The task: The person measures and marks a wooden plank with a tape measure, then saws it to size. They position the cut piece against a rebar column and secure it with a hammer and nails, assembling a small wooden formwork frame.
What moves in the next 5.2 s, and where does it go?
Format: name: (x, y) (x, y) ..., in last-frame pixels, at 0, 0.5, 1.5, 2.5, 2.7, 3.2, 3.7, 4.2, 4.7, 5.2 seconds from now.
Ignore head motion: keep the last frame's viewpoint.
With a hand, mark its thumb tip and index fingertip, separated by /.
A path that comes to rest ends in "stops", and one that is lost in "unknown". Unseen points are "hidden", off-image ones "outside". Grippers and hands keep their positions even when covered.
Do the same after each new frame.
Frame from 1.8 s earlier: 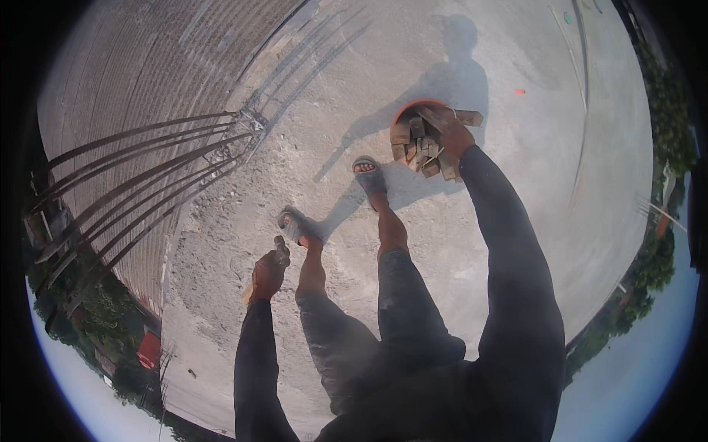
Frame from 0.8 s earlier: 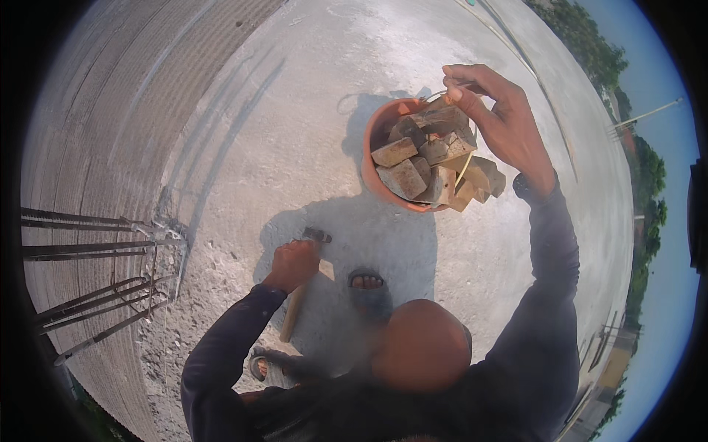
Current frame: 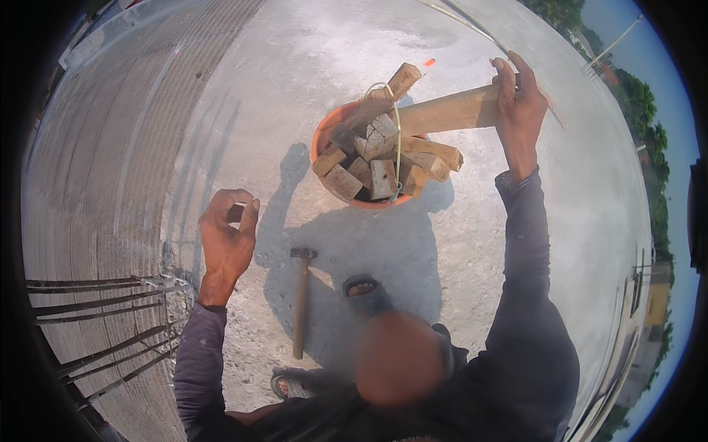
short wooden plank: (445, 113) (448, 113) (287, 189) stops
long wooden plank: (385, 95) (385, 95) (385, 95) (239, 219) (245, 288) (235, 325) (221, 324) (204, 318) stops
left hand: (254, 205)/(249, 203) (248, 275)/(240, 259) (263, 257)/(261, 252) (224, 298)/(231, 292) (228, 346)/(245, 342) (216, 378)/(238, 374) (214, 375)/(221, 369) (205, 369)/(208, 364) (206, 368)/(211, 363) (209, 373)/(213, 369)
right hand: (499, 70)/(507, 58) (534, 14)/(520, 14) (351, 117)/(357, 94) (236, 73)/(250, 84) (226, 193)/(234, 182) (224, 247)/(239, 251) (209, 253)/(219, 250) (203, 256)/(207, 244) (203, 256)/(208, 242) (202, 264)/(205, 248)

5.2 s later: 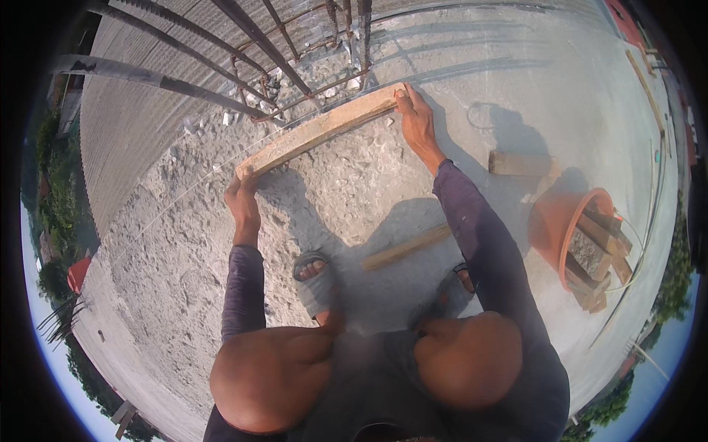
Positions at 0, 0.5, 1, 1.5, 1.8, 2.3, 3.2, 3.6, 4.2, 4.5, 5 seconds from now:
left hand: (247, 168)/(250, 166) (247, 167)/(249, 164) (250, 168)/(253, 165) (251, 166)/(253, 161) (254, 166)/(251, 160) (254, 165)/(252, 160) (250, 164)/(254, 160) (252, 167)/(243, 161) (325, 165)/(317, 142) (357, 138)/(356, 109) (354, 132)/(354, 107)
right hand: (399, 93)/(407, 85) (400, 92)/(405, 86) (405, 92)/(405, 87) (409, 92)/(408, 87) (419, 92)/(417, 88) (410, 89)/(402, 92) (406, 91)/(404, 87) (446, 108)/(455, 96) (526, 144)/(551, 157) (516, 147)/(547, 158) (523, 146)/(557, 164)

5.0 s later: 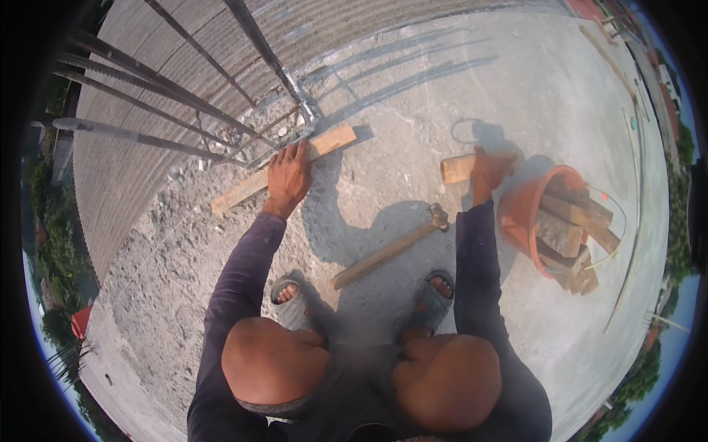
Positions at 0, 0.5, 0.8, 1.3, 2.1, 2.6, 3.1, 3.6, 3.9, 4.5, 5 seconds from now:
short wooden plank: (478, 165) (458, 167) (435, 167) (435, 170) (404, 179) (399, 185) (459, 194) (467, 217) stops
long wooden plank: (284, 169) (309, 208) (333, 228) (301, 237) (334, 253) (331, 241) (313, 231) (340, 216) (357, 226) (368, 216) (343, 219)
wooden plank with a dark end: hidden hidden hidden hidden hidden hidden (579, 258) (579, 258) (580, 258) (621, 294) (614, 278)
left hand: (309, 164)/(305, 141) (325, 221)/(336, 187) (335, 239)/(350, 187) (323, 245)/(358, 220) (339, 267)/(365, 224) (366, 263)/(364, 206) (344, 211)/(326, 166) (364, 190)/(351, 142) (386, 199)/(386, 154) (399, 158)/(387, 120) (376, 159)/(361, 118)
right hand: (477, 146)/(517, 155) (444, 175)/(458, 139) (422, 171)/(437, 139) (445, 143)/(422, 136) (422, 152)/(400, 148) (415, 161)/(394, 161) (445, 185)/(476, 170) (534, 284)/(566, 284) (591, 271)/(595, 269) (646, 325)/(643, 321) (645, 311)/(635, 307)

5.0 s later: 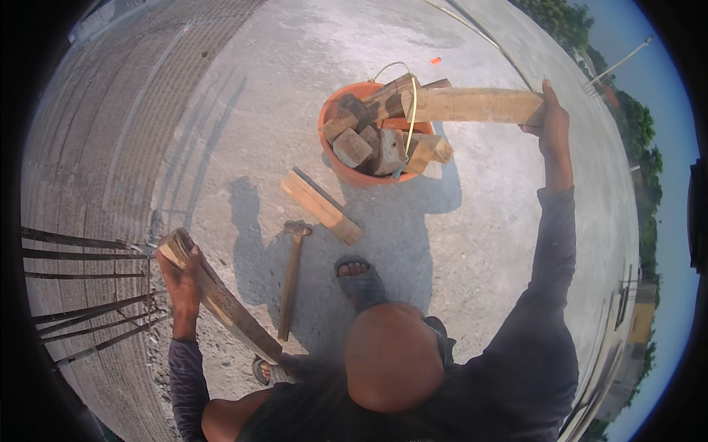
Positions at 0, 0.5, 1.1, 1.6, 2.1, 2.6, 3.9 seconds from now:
long wooden plank: (219, 298) (223, 322) (237, 326) stops
wooden plank with a dark end: (473, 106) (477, 82) (405, 114) hidden hidden hidden hidden
left hand: (195, 250)/(174, 235) (225, 273)/(205, 257) (261, 290)/(244, 267) (246, 351)/(230, 348) outside unknown
right hand: (535, 88)/(529, 97) (576, 75)/(573, 80) (455, 117)/(466, 103) (308, 227)/(297, 212) (214, 226)/(198, 200) unknown

